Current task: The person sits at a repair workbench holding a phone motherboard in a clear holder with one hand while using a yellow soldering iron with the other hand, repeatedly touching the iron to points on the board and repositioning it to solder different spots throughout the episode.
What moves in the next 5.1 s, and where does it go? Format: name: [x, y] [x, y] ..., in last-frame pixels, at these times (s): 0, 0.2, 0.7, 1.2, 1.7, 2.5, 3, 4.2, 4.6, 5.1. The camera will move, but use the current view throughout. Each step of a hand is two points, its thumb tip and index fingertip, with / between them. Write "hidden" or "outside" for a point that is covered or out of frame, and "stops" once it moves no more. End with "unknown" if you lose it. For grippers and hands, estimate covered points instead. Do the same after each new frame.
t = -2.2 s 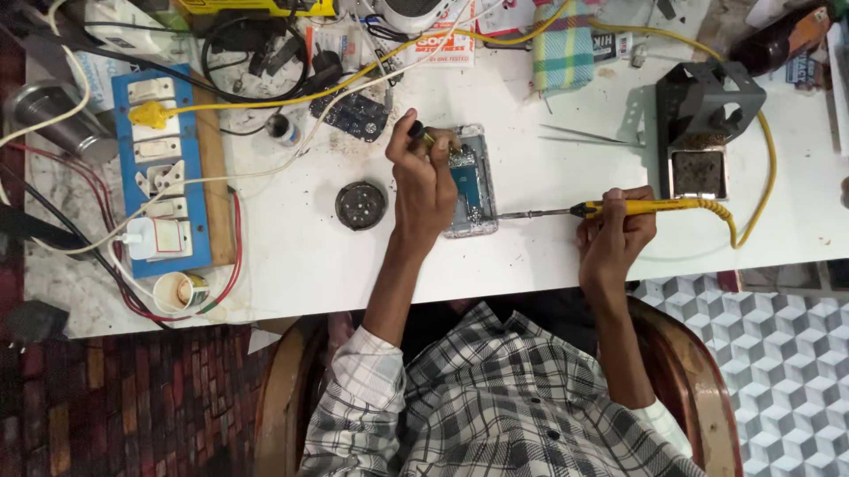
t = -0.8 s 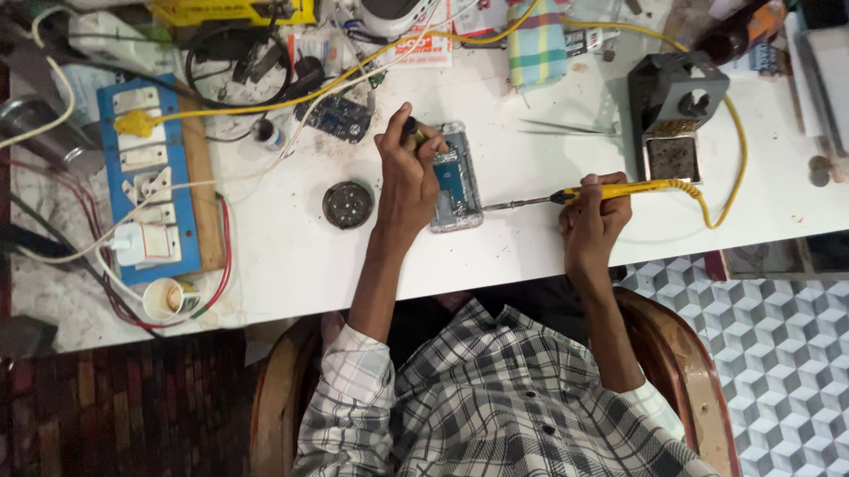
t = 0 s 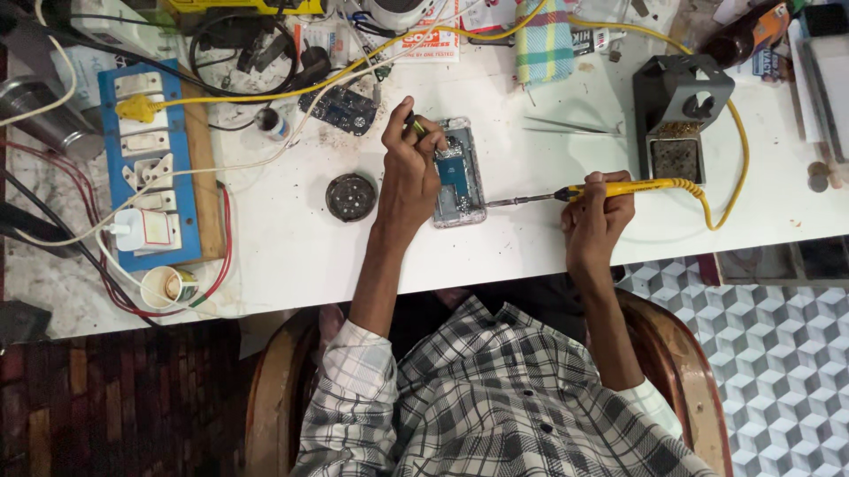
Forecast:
yellow soldering iron: [594, 191] [591, 184] [578, 181] [586, 187] [593, 209] [552, 244] [542, 256] [528, 258] [527, 254] [519, 250]
black and green screwdriver: [417, 126] [431, 124] [415, 127] [432, 139] [427, 157] [398, 196] [389, 207] [373, 209] stops
left hand: [430, 134]/[407, 99] [443, 132]/[423, 101] [426, 134]/[407, 106] [440, 144]/[430, 118] [434, 169]/[418, 137] [409, 202]/[396, 181] [402, 211]/[401, 205] [388, 213]/[365, 192] [389, 207]/[364, 185] [390, 208]/[373, 187]
right hand: [598, 173]/[593, 186] [593, 168]/[590, 183] [580, 166]/[575, 179] [587, 172]/[582, 185] [599, 196]/[591, 208] [557, 232]/[551, 242] [548, 241]/[543, 254] [534, 244]/[529, 255] [534, 240]/[528, 251] [525, 237]/[521, 247]

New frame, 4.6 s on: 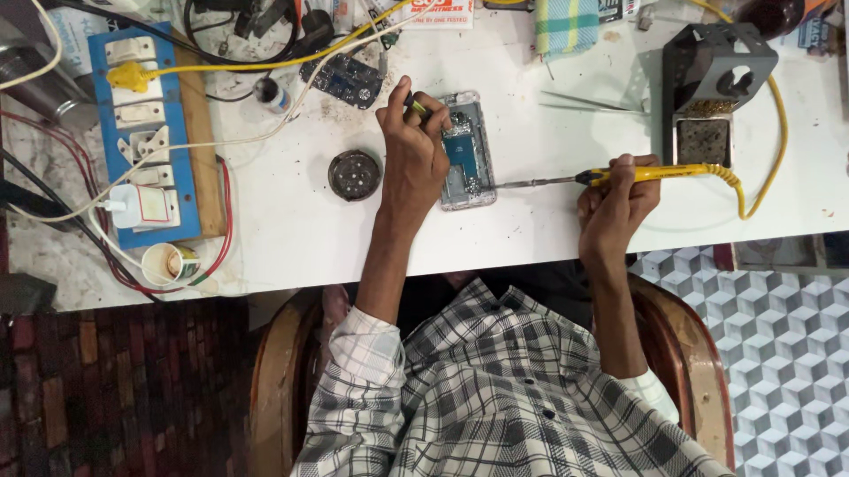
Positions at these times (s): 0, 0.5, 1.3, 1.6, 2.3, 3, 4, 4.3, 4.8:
yellow soldering iron: [616, 176] [600, 175] [614, 169] [617, 170] [619, 167] [614, 154] [616, 146] [622, 149] [625, 149]
black and green screwdriver: [417, 107] [420, 115] [447, 113] [455, 117] [461, 116] [466, 109] [469, 103] stops
left hand: [439, 114]/[411, 79] [438, 119]/[418, 88] [465, 116]/[454, 96] [470, 124]/[458, 99] [480, 122]/[459, 92] [486, 115]/[469, 91] [488, 108]/[469, 83] stops
right hand: [627, 157]/[617, 173] [611, 156]/[602, 171] [624, 149]/[617, 163] [626, 153]/[617, 167] [630, 150]/[617, 167] [624, 140]/[614, 156] [625, 132]/[613, 149] [632, 132]/[622, 147] [634, 134]/[622, 146]

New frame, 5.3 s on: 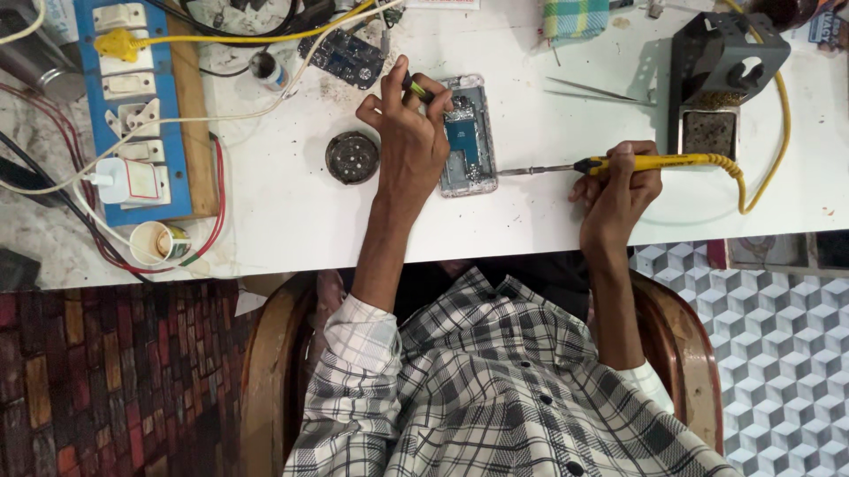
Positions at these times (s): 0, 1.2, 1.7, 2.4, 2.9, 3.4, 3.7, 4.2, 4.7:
yellow soldering iron: [616, 164] [593, 150] [588, 155] [590, 130] [595, 136] [600, 145] [604, 143] [603, 146] [598, 149]
black and green screwdriver: [417, 89] [386, 71] [387, 76] [392, 57] [403, 65] [407, 71] [403, 76] [406, 77] [399, 76]
left hand: [443, 95]/[407, 59] [415, 78]/[368, 39] [415, 83]/[376, 46] [422, 64]/[374, 22] [430, 73]/[406, 49] [436, 80]/[395, 40] [433, 81]/[384, 51] [435, 83]/[390, 49] [428, 82]/[380, 53]
right hand: [630, 142]/[614, 163] [604, 134]/[598, 144] [600, 138]/[593, 151] [603, 114]/[594, 127] [606, 120]/[599, 132] [611, 126]/[602, 141] [622, 130]/[603, 141] [618, 129]/[604, 146] [613, 131]/[601, 150]

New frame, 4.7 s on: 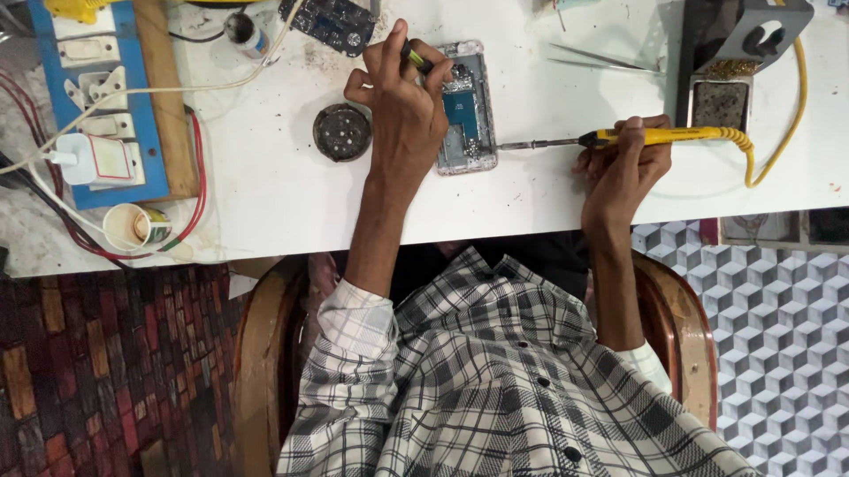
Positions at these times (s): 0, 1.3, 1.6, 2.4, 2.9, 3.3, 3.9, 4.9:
yellow soldering iron: [622, 136] [618, 131] [622, 128] [612, 122] [617, 129] [620, 127] [624, 134] [619, 143]
left hand: [445, 64]/[397, 33] [445, 58]/[398, 28] [443, 54]/[399, 20] [438, 56]/[388, 16] [441, 56]/[393, 18] [443, 60]/[397, 20] [444, 66]/[398, 30] [437, 70]/[385, 40]
right hand: [640, 117]/[625, 137] [636, 110]/[623, 130] [641, 109]/[628, 128] [630, 103]/[613, 120] [638, 109]/[619, 128] [638, 107]/[621, 128] [642, 117]/[622, 133] [639, 124]/[619, 141]

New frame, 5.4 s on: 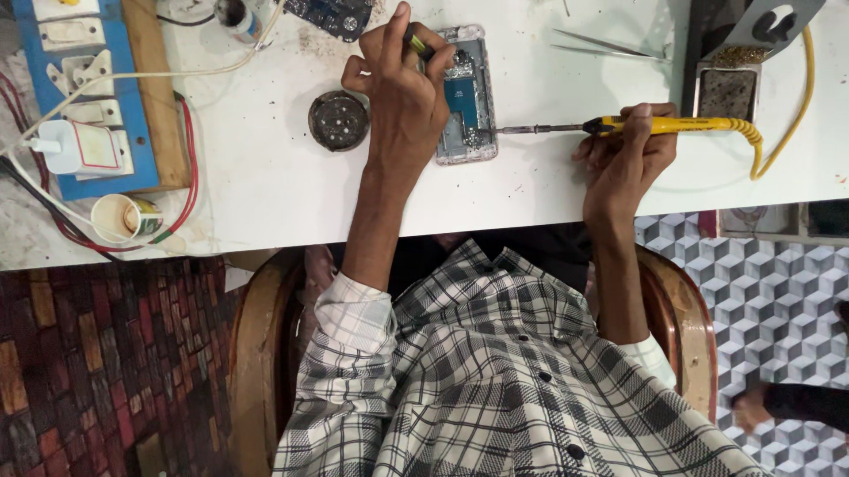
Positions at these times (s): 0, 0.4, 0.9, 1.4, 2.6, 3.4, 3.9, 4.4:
yellow soldering iron: [627, 126] [622, 129] [625, 134] [629, 130] [649, 111] [646, 143] [662, 145] [675, 157]
black and green screwdriver: [417, 44] [417, 48] [424, 47] [425, 47] hidden hidden [536, 272] [450, 18]
left hand: [450, 51]/[399, 8] [449, 50]/[400, 14] [459, 54]/[446, 41] [453, 51]/[407, 23] [493, 422]/[475, 376] outside [583, 260]/[600, 260] [489, 27]/outside
right hand: [648, 106]/[627, 121] [638, 110]/[625, 126] [642, 117]/[627, 130] [650, 115]/[627, 123] [663, 93]/[647, 108] [664, 125]/[645, 140] [685, 127]/[661, 140] [701, 136]/[671, 148]

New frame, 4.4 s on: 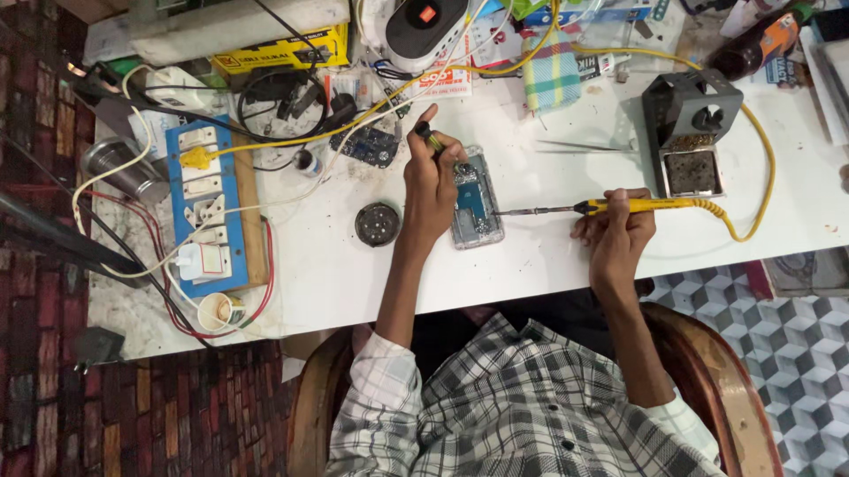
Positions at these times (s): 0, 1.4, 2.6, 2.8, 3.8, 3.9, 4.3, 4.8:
yellow soldering iron: [612, 205] [617, 198] [590, 197] stops
black and green screwdriver: [431, 139] [430, 148] [407, 151] stops
left hand: [454, 141]/[435, 107] [448, 151]/[411, 119] [426, 154]/[391, 126] [426, 155]/[393, 125] stops
right hand: [623, 189]/[608, 200] [633, 184]/[613, 193] [604, 178]/[589, 195] stops

